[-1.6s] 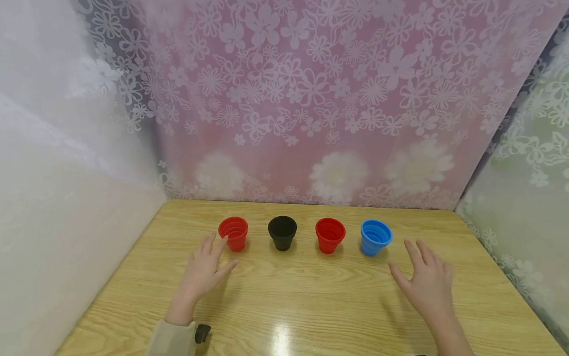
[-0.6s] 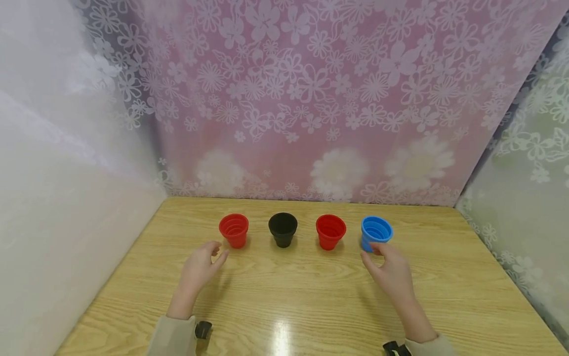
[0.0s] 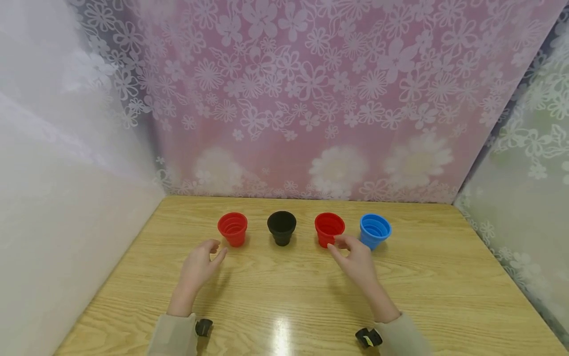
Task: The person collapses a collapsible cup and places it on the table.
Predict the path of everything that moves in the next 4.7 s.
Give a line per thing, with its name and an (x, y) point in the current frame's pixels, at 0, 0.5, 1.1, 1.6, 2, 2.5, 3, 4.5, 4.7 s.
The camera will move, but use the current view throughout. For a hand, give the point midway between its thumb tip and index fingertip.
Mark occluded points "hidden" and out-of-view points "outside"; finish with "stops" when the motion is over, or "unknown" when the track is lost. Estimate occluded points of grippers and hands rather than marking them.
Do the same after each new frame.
red collapsible cup: (233, 228) (233, 228) (233, 228) (233, 228) (233, 228) (233, 228) (234, 228) (257, 227) (269, 228)
left hand: (231, 247) (229, 241) (228, 236) (227, 231) (226, 228) (227, 226) (228, 227) (251, 226) (264, 228)
right hand: (336, 242) (313, 237) (288, 233) (265, 233) (254, 227) (254, 224) (252, 224) (277, 223) (289, 225)

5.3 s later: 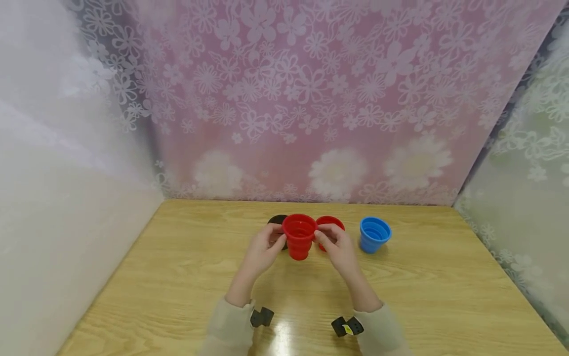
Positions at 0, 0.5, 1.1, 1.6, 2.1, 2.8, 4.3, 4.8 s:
red collapsible cup: (299, 235) (310, 237) (309, 240) (311, 245) (308, 250) (305, 251) stops
left hand: (293, 231) (302, 233) (301, 231) (300, 234) (299, 234) (301, 234) stops
right hand: (320, 230) (332, 228) (330, 226) (330, 227) (325, 233) (322, 235) (317, 242) (317, 238)

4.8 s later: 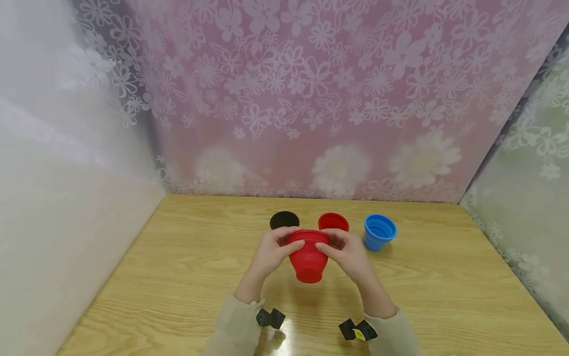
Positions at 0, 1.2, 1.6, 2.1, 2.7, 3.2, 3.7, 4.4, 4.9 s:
red collapsible cup: (309, 254) (313, 246) (318, 241) (316, 240) (312, 236) (309, 230) (311, 229) (315, 232) (313, 236)
left hand: (311, 236) (308, 233) (310, 236) (311, 234) (305, 229) (300, 224) (304, 226) stops
right hand: (323, 238) (326, 234) (333, 229) (333, 229) (329, 226) (330, 226) (332, 225) stops

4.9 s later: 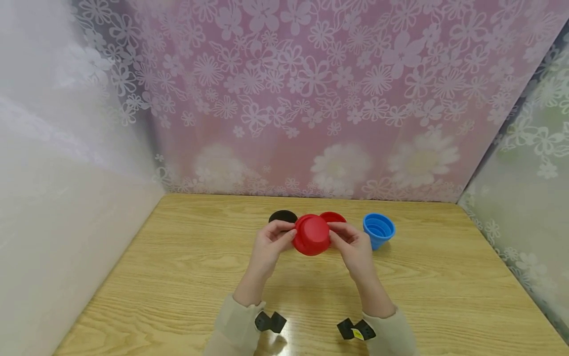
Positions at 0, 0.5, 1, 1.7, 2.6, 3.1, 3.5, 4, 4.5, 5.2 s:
red collapsible cup: (312, 234) (309, 233) (304, 226) (306, 227) (308, 226) (306, 222) (307, 223) (307, 227) (308, 229) (309, 240)
left hand: (303, 229) (301, 224) (296, 219) (297, 220) (297, 222) (300, 220) (300, 221) (297, 226) (300, 223) (300, 228)

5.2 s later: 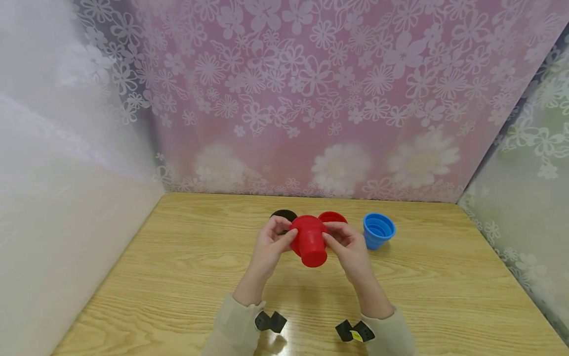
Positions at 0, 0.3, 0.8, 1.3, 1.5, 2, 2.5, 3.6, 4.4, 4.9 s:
left hand: (301, 228) (303, 229) (310, 231) stops

